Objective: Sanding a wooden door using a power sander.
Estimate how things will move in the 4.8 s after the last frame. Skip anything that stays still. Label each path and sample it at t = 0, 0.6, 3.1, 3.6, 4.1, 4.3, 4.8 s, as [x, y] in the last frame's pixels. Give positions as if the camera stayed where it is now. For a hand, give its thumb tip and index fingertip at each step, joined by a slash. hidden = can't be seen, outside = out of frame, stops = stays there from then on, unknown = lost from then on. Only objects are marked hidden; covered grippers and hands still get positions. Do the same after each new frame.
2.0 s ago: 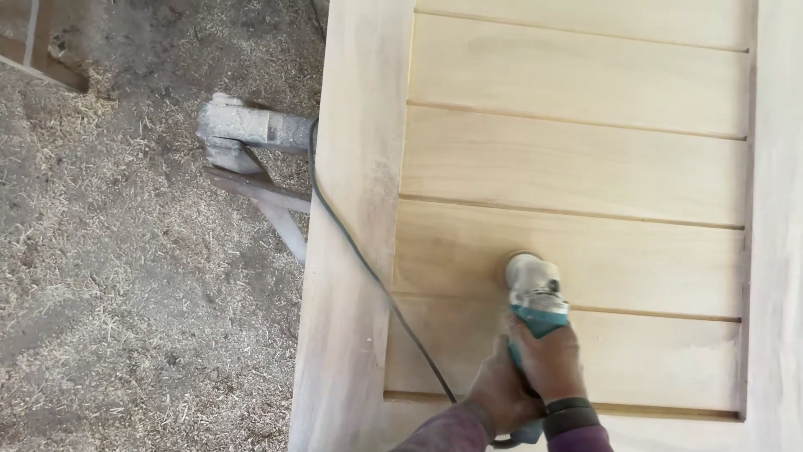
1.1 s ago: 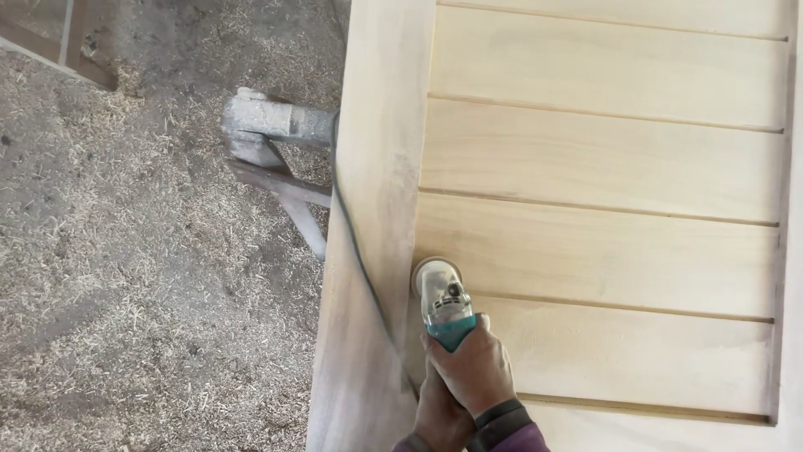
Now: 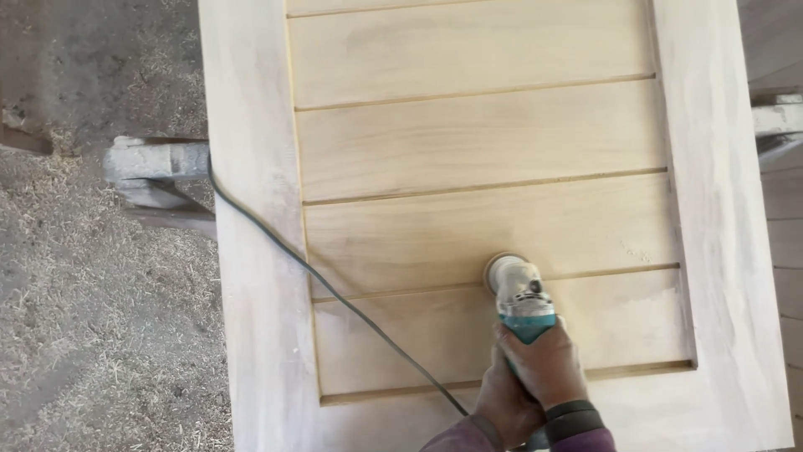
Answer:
teal and silver corded power sander: [524, 309] [478, 279] hidden hidden [509, 352] [454, 358] [363, 325]
left hand: [545, 373]/[532, 341] [515, 352]/[489, 308] unknown
right hand: [499, 328]/[534, 325] [453, 294]/[486, 288] unknown

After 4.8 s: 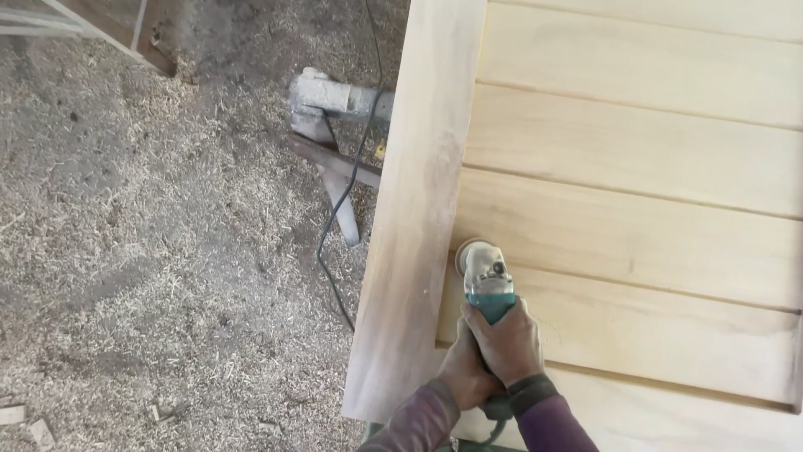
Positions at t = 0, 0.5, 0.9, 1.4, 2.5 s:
teal and silver corded power sander: [489, 291] [485, 294] [491, 331] [573, 361] [620, 336]
left hand: [521, 380]/[492, 323] [516, 378]/[494, 323] [472, 353]/[518, 360] [538, 371]/[583, 383] [590, 351]/[647, 368]
right hand: [466, 306]/[499, 307] [462, 308]/[497, 310] [471, 350]/[507, 347] [547, 371]/[577, 368] [602, 351]/[633, 354]

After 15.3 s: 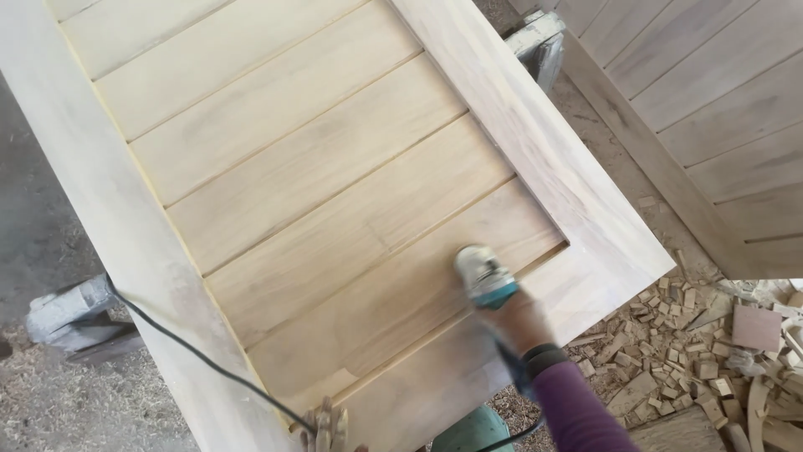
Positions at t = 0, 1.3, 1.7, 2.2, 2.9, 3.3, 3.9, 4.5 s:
teal and silver corded power sander: [492, 289] [473, 295] [403, 348] [321, 341] [343, 385] [392, 354] [329, 387] [391, 350]
left hand: [365, 432]/[344, 403] [367, 446]/[341, 416] outside/[316, 443] outside/[304, 447] outside outside/[314, 437] outside/[313, 433] [366, 428]/[344, 401]
right hand: [474, 309]/[490, 294] [454, 317]/[480, 305] [390, 375]/[418, 352] [309, 370]/[342, 342] [336, 413]/[361, 381] [386, 382]/[404, 349] [335, 413]/[344, 374] [402, 376]/[408, 339]

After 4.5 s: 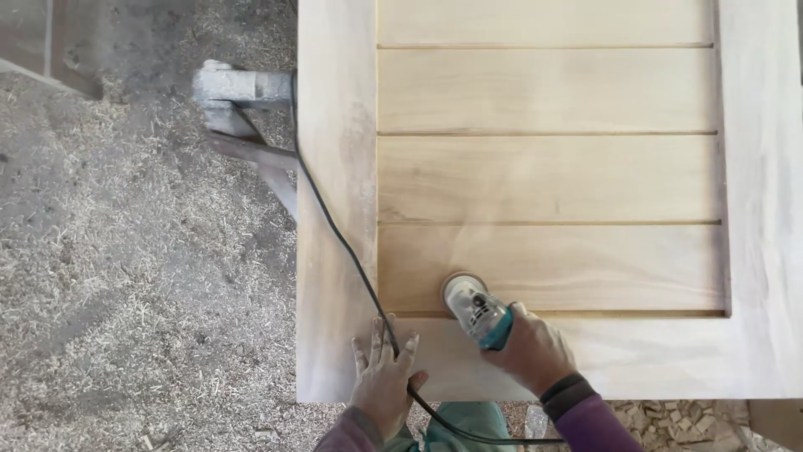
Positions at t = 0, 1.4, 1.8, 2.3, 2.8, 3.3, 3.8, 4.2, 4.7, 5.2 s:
teal and silver corded power sander: [486, 319] [550, 323] [522, 319] [637, 313] [474, 287] [433, 325] [548, 324] [558, 297] [430, 293] [577, 306]
left hand: [426, 371]/[412, 334] [420, 373]/[409, 331] [421, 373]/[411, 329] [447, 368]/[431, 328] [402, 384]/[387, 349] [381, 386]/[368, 352] [422, 368]/[407, 327] [416, 366]/[403, 328] [389, 349]/[374, 312] [434, 329]/[421, 291]
right hand: [486, 349]/[507, 320] [527, 338]/[547, 332] [517, 343]/[537, 324] [603, 324]/[620, 323] [455, 306]/[489, 299] [425, 347]/[455, 330] [529, 343]/[555, 334] [528, 308]/[545, 305] [422, 315]/[456, 301] [557, 318]/[580, 312]

